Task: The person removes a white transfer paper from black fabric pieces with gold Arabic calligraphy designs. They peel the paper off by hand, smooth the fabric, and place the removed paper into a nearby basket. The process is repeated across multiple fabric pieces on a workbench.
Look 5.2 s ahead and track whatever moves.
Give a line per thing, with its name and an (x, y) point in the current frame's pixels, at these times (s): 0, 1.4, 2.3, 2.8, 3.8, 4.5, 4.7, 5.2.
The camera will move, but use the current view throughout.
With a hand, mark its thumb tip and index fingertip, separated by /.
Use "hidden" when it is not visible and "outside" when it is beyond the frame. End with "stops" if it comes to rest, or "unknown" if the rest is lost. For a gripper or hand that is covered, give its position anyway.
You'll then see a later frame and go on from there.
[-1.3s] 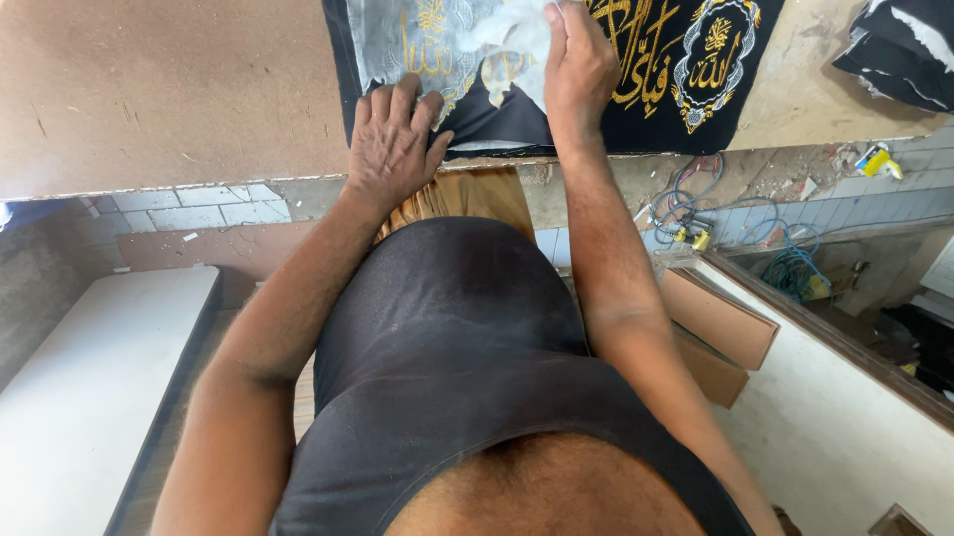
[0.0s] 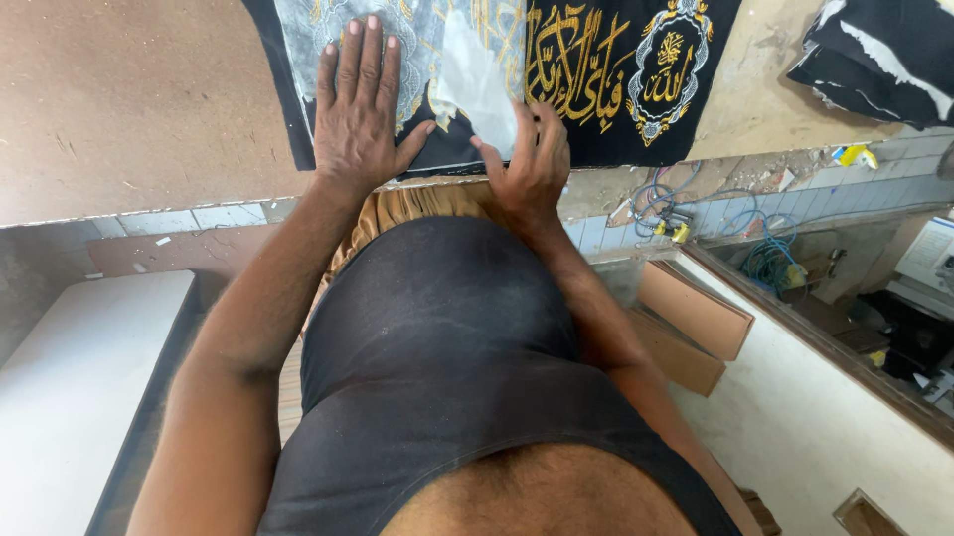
torn white backing paper sheet: (350, 37) (350, 37) outside outside outside outside outside outside
left hand: (436, 121)/(388, 37) (408, 99)/(384, 86) (409, 112)/(385, 92) (407, 122)/(383, 103) outside outside outside outside
right hand: (486, 138)/(524, 103) outside outside outside outside outside outside outside

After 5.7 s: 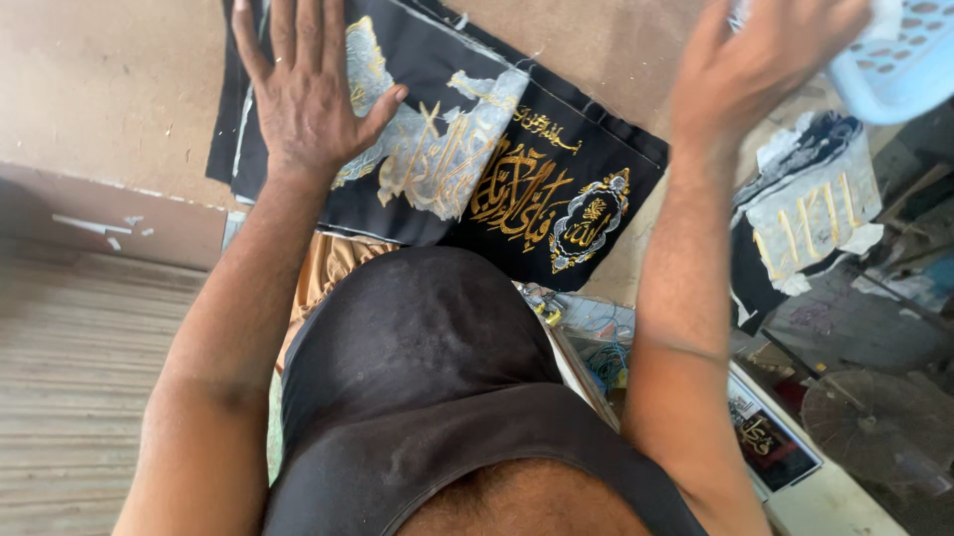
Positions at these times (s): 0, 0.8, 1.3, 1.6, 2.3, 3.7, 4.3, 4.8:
small white paper scrap: (508, 88) (508, 88) (508, 88) (502, 97) outside hidden hidden hidden
left hand: (406, 82)/outside (394, 77)/outside (387, 85)/outside (392, 83)/outside (399, 74)/outside (372, 83)/(322, 1) (377, 110)/(365, 40) (367, 115)/(358, 43)

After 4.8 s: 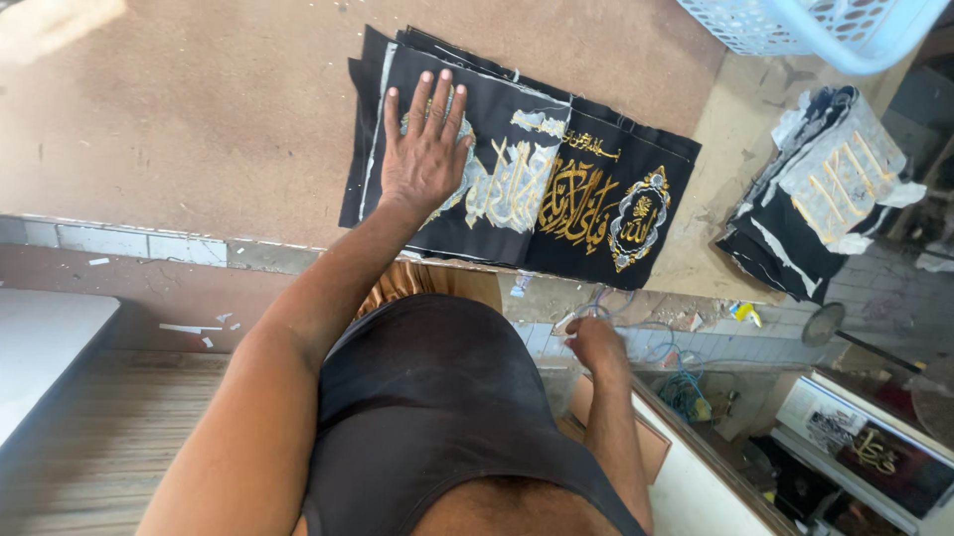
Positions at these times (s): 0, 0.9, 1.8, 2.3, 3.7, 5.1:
black fabric panel with gold calligraphy: (529, 167) (529, 167) (497, 165) (498, 157) (616, 180) (681, 196)
left hand: (470, 138)/(460, 86) (284, 194)/(289, 181) (301, 193)/(309, 181) (301, 191)/(306, 179) (532, 221)/(554, 192) (667, 229)/(690, 209)
right hand: (563, 324)/(565, 322) (372, 228)/(379, 208) (354, 242)/(368, 214) (356, 239)/(366, 214) (571, 176)/(571, 164) (668, 260)/(688, 237)

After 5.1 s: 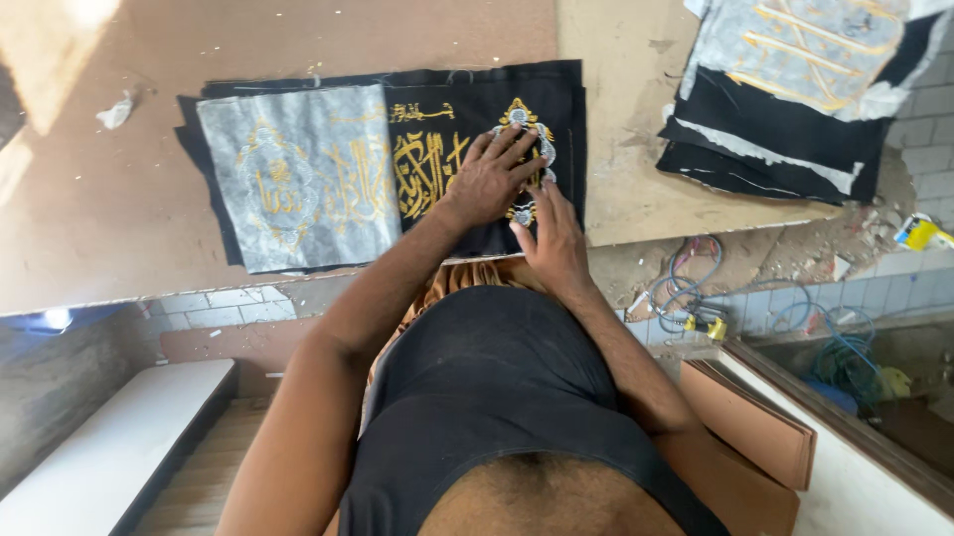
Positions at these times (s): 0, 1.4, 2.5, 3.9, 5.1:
black fabric panel with gold calligraphy: (484, 149) (407, 166) stops
black fabric panel with gold calligraphy: (306, 179) (329, 162) (324, 173) (278, 178) (247, 182)
white backing paper sheet: (301, 176) (301, 176) (302, 178) (298, 177) (345, 212)
left hand: (522, 186)/(541, 154) (177, 260)/(174, 260) (227, 261)/(236, 263) (230, 274)/(221, 269) (275, 249)/(259, 200)
right hand: (517, 224)/(532, 189) (224, 254)/(231, 250) (220, 265)/(227, 254) (246, 259)/(239, 248) (309, 234)/(318, 219)

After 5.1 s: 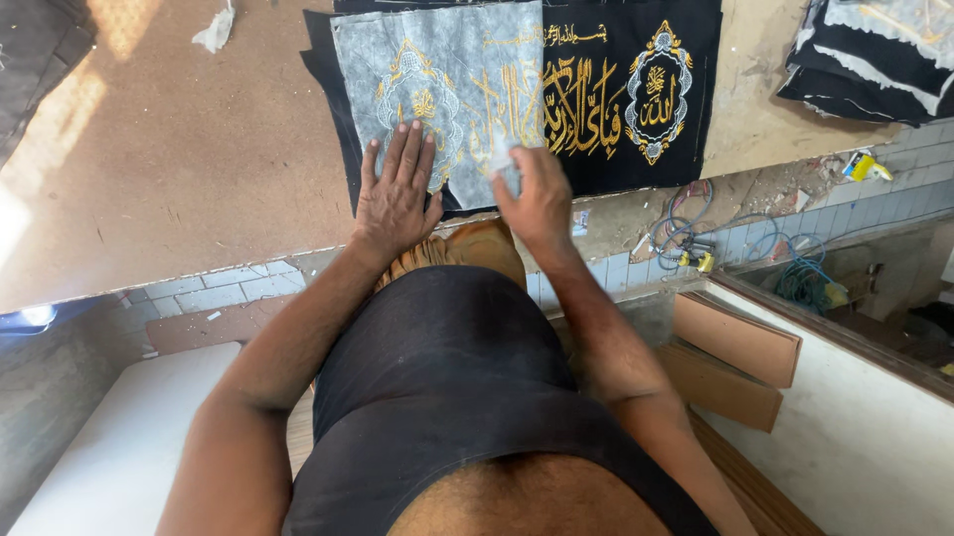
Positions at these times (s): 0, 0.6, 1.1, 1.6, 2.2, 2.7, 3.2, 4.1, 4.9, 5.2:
white backing paper sheet: (492, 156) (498, 174) (488, 189) (521, 175) (508, 186) (546, 168) (547, 215) (528, 185) (401, 88) (398, 31)
left hand: (438, 193)/(427, 136) (442, 185)/(433, 138) (440, 185)/(433, 139) (440, 182)/(432, 136) (491, 157)/(489, 104) (490, 158)/(499, 112) (488, 157)/(497, 113) (457, 189)/(449, 171) (428, 197)/(413, 197) (421, 189)/(410, 199)
right hand: (503, 172)/(518, 156) (490, 187)/(504, 184) (478, 187)/(494, 193) (518, 178)/(531, 169) (516, 179)/(512, 171) (547, 163)/(557, 154) (544, 209)/(543, 194) (512, 189)/(497, 169) (383, 86)/(385, 70) (388, 27)/(389, 9)

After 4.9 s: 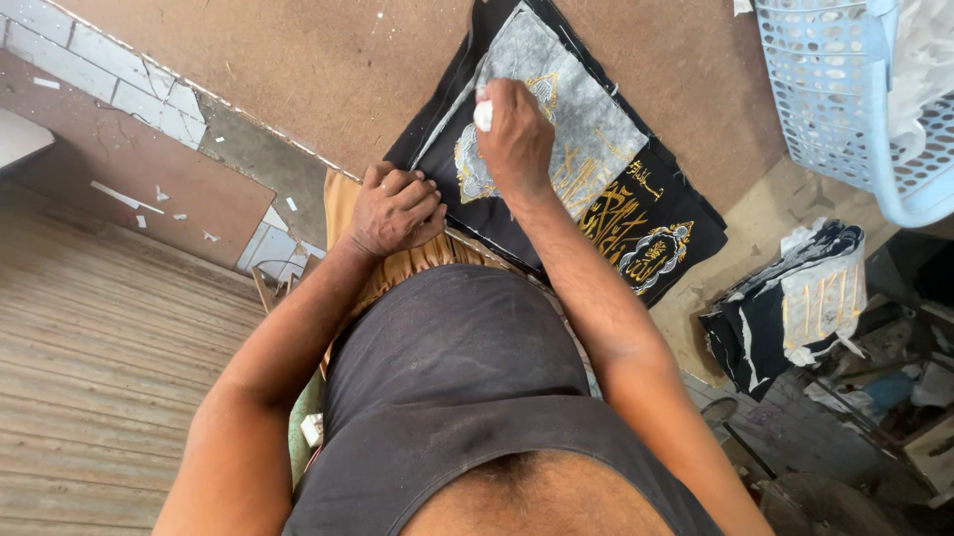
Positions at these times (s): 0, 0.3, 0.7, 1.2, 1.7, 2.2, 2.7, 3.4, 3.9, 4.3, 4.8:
white backing paper sheet: (484, 113) (508, 68) (530, 56) (716, 107) (585, 133) (756, 162) (625, 151) (608, 161) (741, 221) (572, 166) outside
left hand: (441, 209)/(431, 201) (440, 199)/(428, 200) (493, 163)/(475, 141) (516, 160)/(499, 85) (565, 171)/(554, 62) (567, 179)/(555, 57) (570, 178)/(557, 59) (574, 177)/(559, 50) (564, 186)/(556, 57) (554, 197)/(559, 58) (551, 197)/(553, 60)
right hand: (478, 104)/(492, 97) (509, 63)/(523, 55) (512, 50)/(537, 50) (727, 97)/(754, 74) (555, 128)/(591, 88) (741, 136)/(756, 144) (607, 146)/(631, 137) (594, 156)/(611, 133) (727, 205)/(742, 208) (549, 154)/(569, 143) (917, 181)/(917, 190)

